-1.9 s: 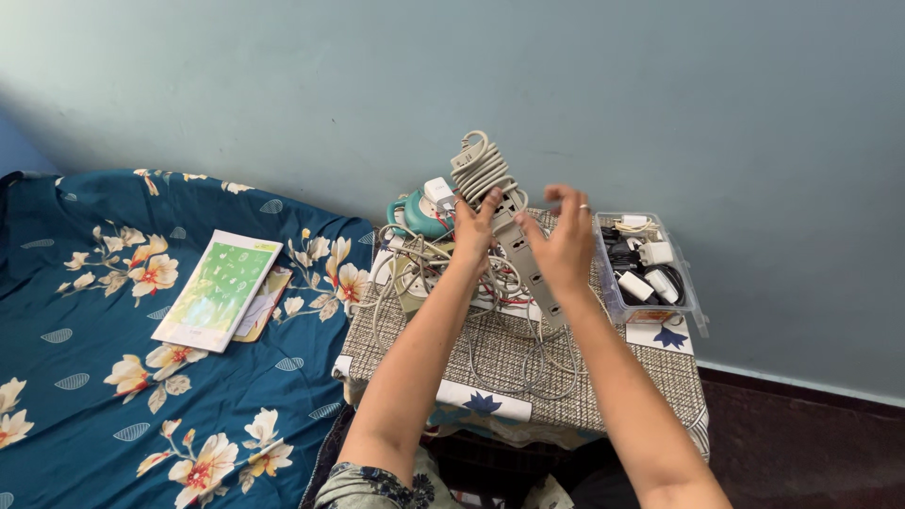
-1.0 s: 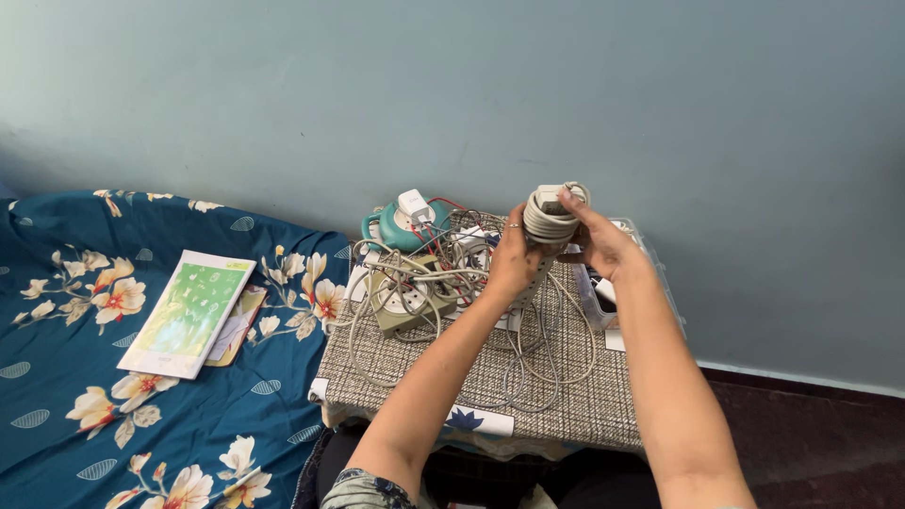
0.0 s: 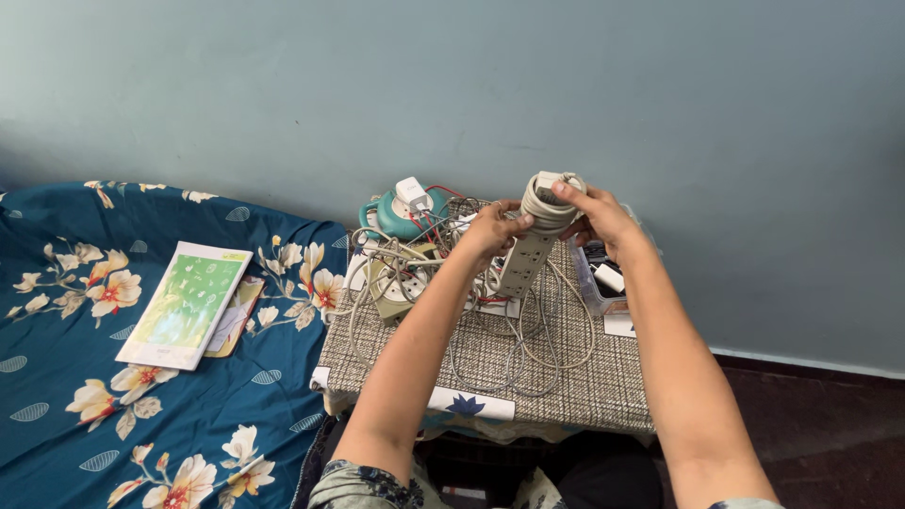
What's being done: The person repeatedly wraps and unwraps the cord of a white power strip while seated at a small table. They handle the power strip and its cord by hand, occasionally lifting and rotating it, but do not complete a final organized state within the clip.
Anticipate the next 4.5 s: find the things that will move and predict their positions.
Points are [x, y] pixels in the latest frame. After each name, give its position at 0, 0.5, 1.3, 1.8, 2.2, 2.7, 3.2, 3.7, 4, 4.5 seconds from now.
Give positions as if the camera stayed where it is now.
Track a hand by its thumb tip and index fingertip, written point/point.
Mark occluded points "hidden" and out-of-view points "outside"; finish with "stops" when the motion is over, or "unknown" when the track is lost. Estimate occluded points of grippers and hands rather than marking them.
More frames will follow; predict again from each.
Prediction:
left hand: [534, 217]/[527, 208] [538, 217]/[529, 208] [531, 235]/[531, 203] [520, 237]/[529, 214] [532, 235]/[536, 212] [524, 232]/[526, 212] [497, 247]/[504, 253] [500, 203]/[499, 194] [513, 196]/[512, 186] [518, 200]/[524, 190]
right hand: [560, 188]/[560, 199] [553, 227]/[531, 168] [552, 233]/[539, 189] [553, 236]/[540, 198] [560, 236]/[554, 171] [532, 229]/[534, 177] [543, 231]/[545, 189] [533, 225]/[538, 184] [524, 226]/[526, 186] [517, 221]/[512, 189]

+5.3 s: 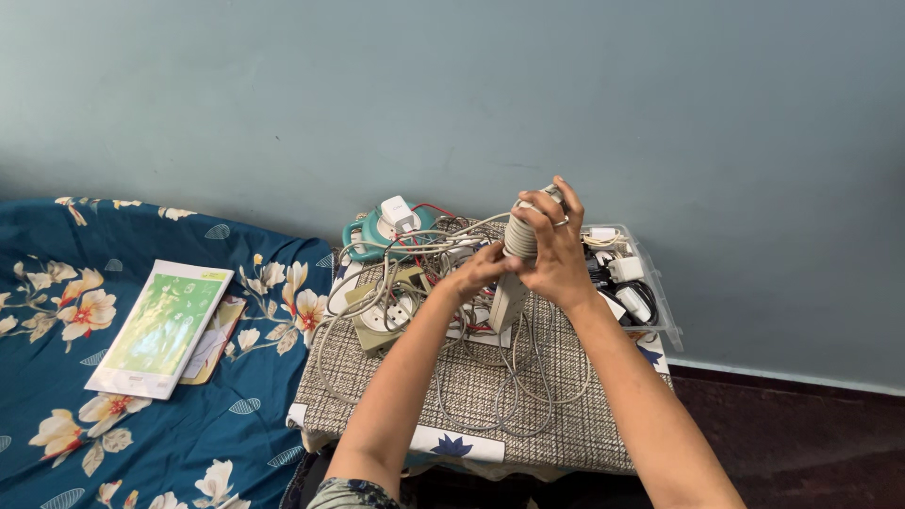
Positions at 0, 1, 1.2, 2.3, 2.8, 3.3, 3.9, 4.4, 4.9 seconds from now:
white power strip with cord: [516, 262] [517, 263] [519, 263] [550, 281] [561, 293] [550, 288] [560, 296] [556, 294] [543, 288]
left hand: [518, 262]/[524, 244] [538, 256]/[531, 218] [535, 261]/[528, 221] [557, 295]/[563, 268] [567, 321]/[577, 278] [560, 313]/[570, 277] [563, 327]/[574, 289] [560, 323]/[569, 284] [551, 317]/[560, 275]
right hand: [507, 255]/[515, 212] [523, 263]/[513, 201] [518, 267]/[511, 206] [580, 203]/[544, 226] [540, 242]/[529, 238] [597, 221]/[604, 207] [561, 270]/[550, 258] [612, 156]/[604, 153] [706, 140]/[699, 134]

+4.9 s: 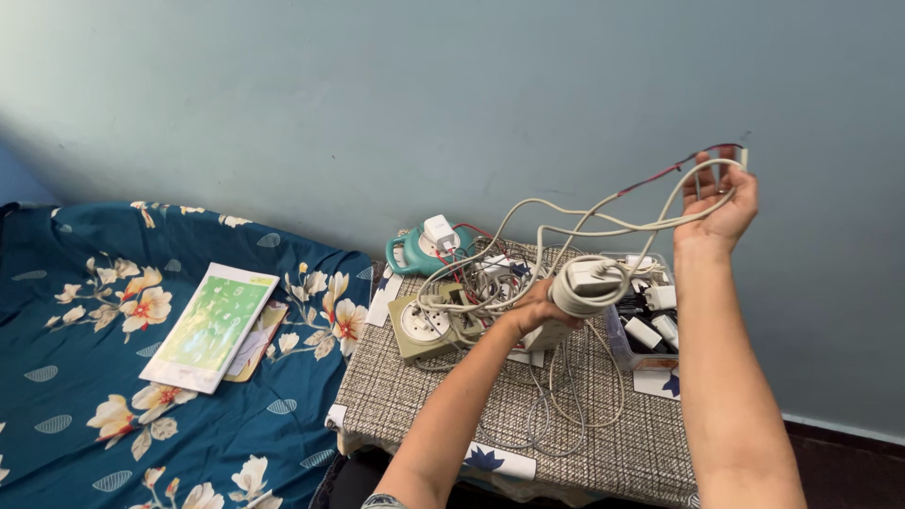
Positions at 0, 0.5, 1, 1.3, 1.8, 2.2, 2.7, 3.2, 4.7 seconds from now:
white power strip with cord: [568, 301] [584, 310] [558, 279] [561, 281] [558, 300] [556, 304] [536, 307] [443, 220] [507, 270]
left hand: [576, 329]/[586, 290] [585, 338]/[596, 298] [557, 307]/[572, 282] [559, 306]/[569, 279] [572, 324]/[575, 285] [570, 330]/[575, 288] [551, 325]/[550, 284] [426, 205]/[433, 178] [513, 240]/[448, 165]
right hand: [732, 168]/[725, 163] [655, 212]/[684, 180] [437, 301]/[447, 271] [427, 336]/[408, 321] [499, 157]/[511, 147] [621, 91]/[628, 101] [641, 102]/[650, 98] [709, 215]/[701, 232] [502, 262]/[507, 214]

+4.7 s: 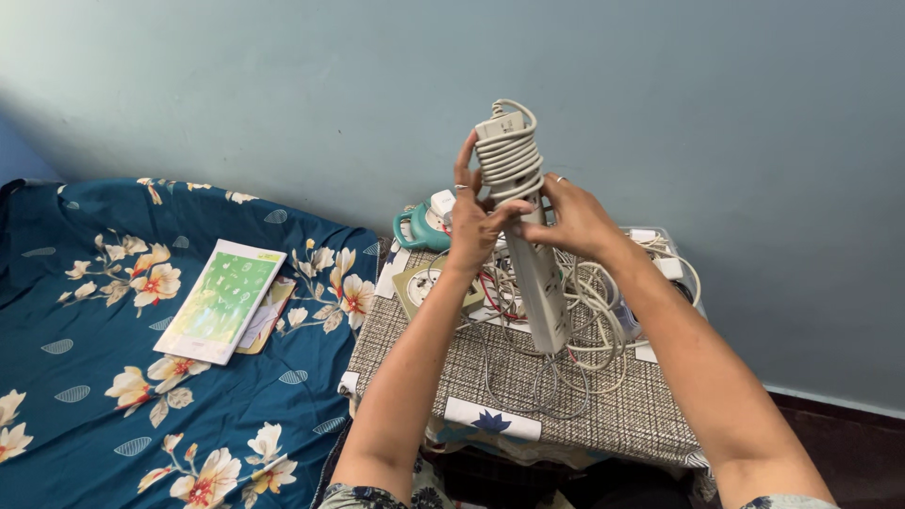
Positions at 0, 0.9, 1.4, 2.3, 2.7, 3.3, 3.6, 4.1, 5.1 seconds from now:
white power strip with cord: [526, 238] [527, 239] [523, 250] [479, 176] [506, 174] [531, 183] [536, 178] [531, 146] [533, 299]
left hand: [534, 207]/[470, 134] [439, 161]/[493, 179] [467, 194]/[487, 203] [491, 189]/[482, 145] [463, 195]/[453, 166] [435, 202]/[448, 186] [429, 205]/[449, 188] [393, 200]/[432, 176] [441, 222]/[474, 227]
right hand: [521, 231]/[526, 184] [512, 253]/[531, 207] [517, 269]/[519, 214] [529, 188]/[517, 207] [517, 188]/[504, 206] [513, 193]/[513, 198] [500, 206]/[492, 179] [499, 239]/[499, 241] [521, 225]/[530, 219]

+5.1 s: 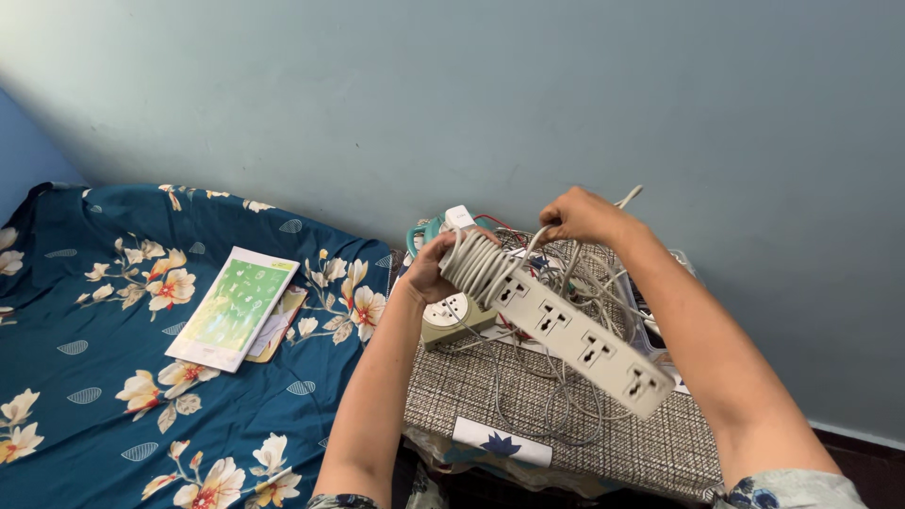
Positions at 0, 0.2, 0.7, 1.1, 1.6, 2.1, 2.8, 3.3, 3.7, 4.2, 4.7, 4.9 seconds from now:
white power strip with cord: [549, 317] [552, 318] [503, 316] [465, 247] [506, 251] [481, 258] [496, 258] [501, 221] [507, 197] [513, 186] [528, 164] [522, 167]
left hand: [459, 234]/[492, 241] [469, 238]/[498, 241] [465, 234]/[480, 242] [416, 174]/[426, 178] [473, 200]/[486, 187] [441, 209]/[453, 203] [420, 217]/[430, 216] [416, 215]/[426, 215] [411, 214]/[421, 212] [408, 223]/[426, 215] [417, 224]/[447, 208] [417, 224]/[446, 210]
right hand: [540, 241]/[549, 235] [544, 238]/[556, 227] [574, 243]/[578, 240] [574, 254]/[593, 252] [539, 178]/[529, 157] [521, 195]/[512, 203] [514, 212]/[503, 200] [509, 218]/[499, 195] [490, 238]/[491, 202] [486, 253]/[484, 218] [487, 261]/[488, 223] [495, 256]/[493, 221]

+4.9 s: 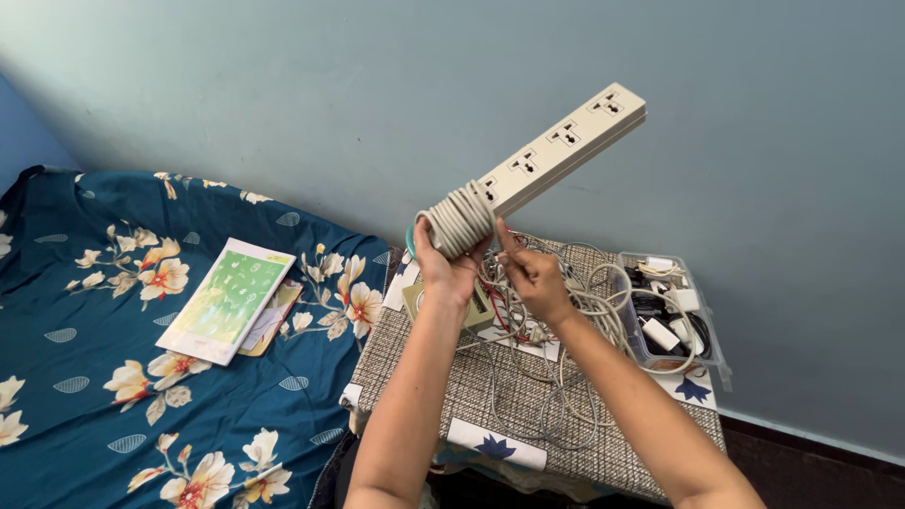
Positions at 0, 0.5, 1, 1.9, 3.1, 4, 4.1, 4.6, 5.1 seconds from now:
white power strip with cord: [530, 168] [543, 158] [556, 185] [579, 302] [506, 220] [528, 248] [526, 245] [546, 225] [580, 235]
left hand: [419, 223]/[450, 209] [424, 218]/[461, 201] [410, 215]/[453, 203] [445, 236]/[491, 240] [520, 208]/[507, 189] [431, 269]/[446, 259] [429, 270]/[446, 259] [438, 269]/[469, 254] [451, 253]/[485, 241]
right hand: [500, 260]/[499, 224] [515, 257]/[515, 221] [515, 267]/[508, 255] [526, 258]/[548, 247] [563, 220]/[559, 235] [511, 272]/[511, 263] [510, 279]/[511, 264] [527, 284]/[518, 292] [530, 282]/[532, 272]

